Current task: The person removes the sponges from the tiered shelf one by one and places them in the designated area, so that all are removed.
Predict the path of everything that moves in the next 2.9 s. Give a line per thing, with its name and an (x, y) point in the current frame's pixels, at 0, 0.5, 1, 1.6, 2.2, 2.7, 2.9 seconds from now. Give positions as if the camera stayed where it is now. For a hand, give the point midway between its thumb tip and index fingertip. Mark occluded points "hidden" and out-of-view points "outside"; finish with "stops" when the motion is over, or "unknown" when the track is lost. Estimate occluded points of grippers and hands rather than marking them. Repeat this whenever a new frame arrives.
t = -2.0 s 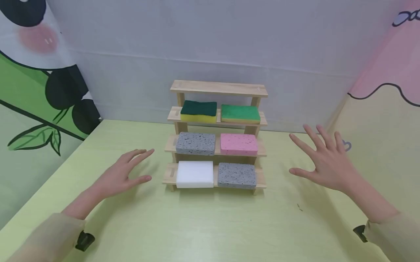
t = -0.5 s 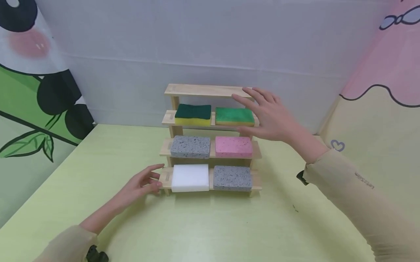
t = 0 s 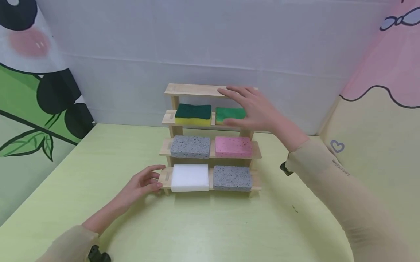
right hand: (215, 108) (198, 107) (190, 110) (187, 109) (185, 113) stops

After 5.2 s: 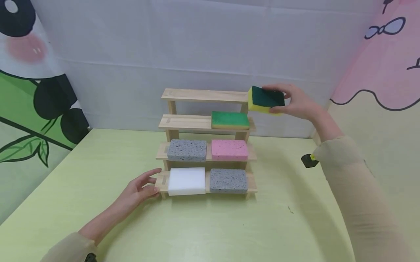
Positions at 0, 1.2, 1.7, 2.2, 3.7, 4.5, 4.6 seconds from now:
dark green and yellow sponge: (266, 100) (271, 131) (266, 141) (265, 146) stops
right hand: (259, 100) (265, 131) (260, 140) (257, 145) (260, 125) (252, 115) (250, 115)

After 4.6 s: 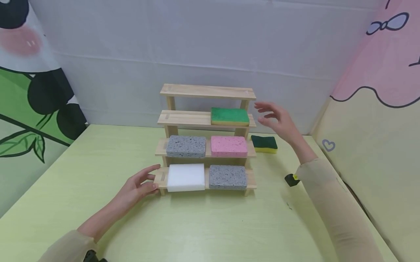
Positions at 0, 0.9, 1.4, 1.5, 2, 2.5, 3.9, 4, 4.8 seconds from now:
bright green topped sponge: (230, 116) (230, 116) (229, 116) (229, 116) (229, 117) (229, 117) (234, 117) (236, 117) (261, 111)
right hand: (251, 112) (239, 115) (238, 116) (238, 116) (236, 118) (235, 119) (240, 118) (242, 117) (268, 111)

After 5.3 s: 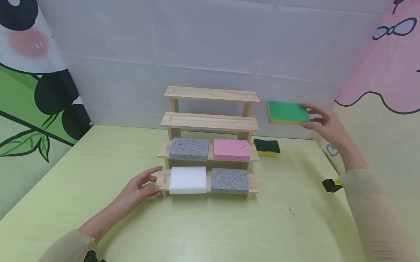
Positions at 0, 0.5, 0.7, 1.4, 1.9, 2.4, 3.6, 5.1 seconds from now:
bright green topped sponge: (288, 113) (303, 119) (307, 120) (307, 137) (300, 148) (298, 151) stops
right hand: (295, 114) (309, 120) (312, 122) (310, 137) (302, 147) (301, 152) (298, 151) (296, 135)

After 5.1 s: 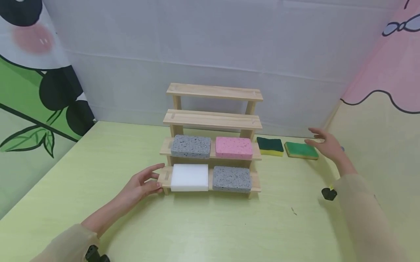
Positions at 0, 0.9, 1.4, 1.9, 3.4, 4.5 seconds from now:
right hand: (300, 134) (270, 115) (236, 124) (211, 134) (192, 145) (198, 144)

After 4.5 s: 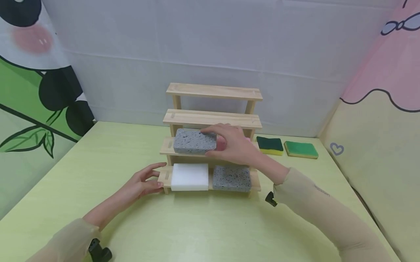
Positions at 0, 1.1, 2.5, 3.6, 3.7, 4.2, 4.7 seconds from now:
gray speckled sponge: (195, 140) (262, 128) (279, 152) (274, 164) stops
right hand: (197, 143) (265, 132) (279, 154) (273, 164) (272, 165) (272, 160) (264, 145)

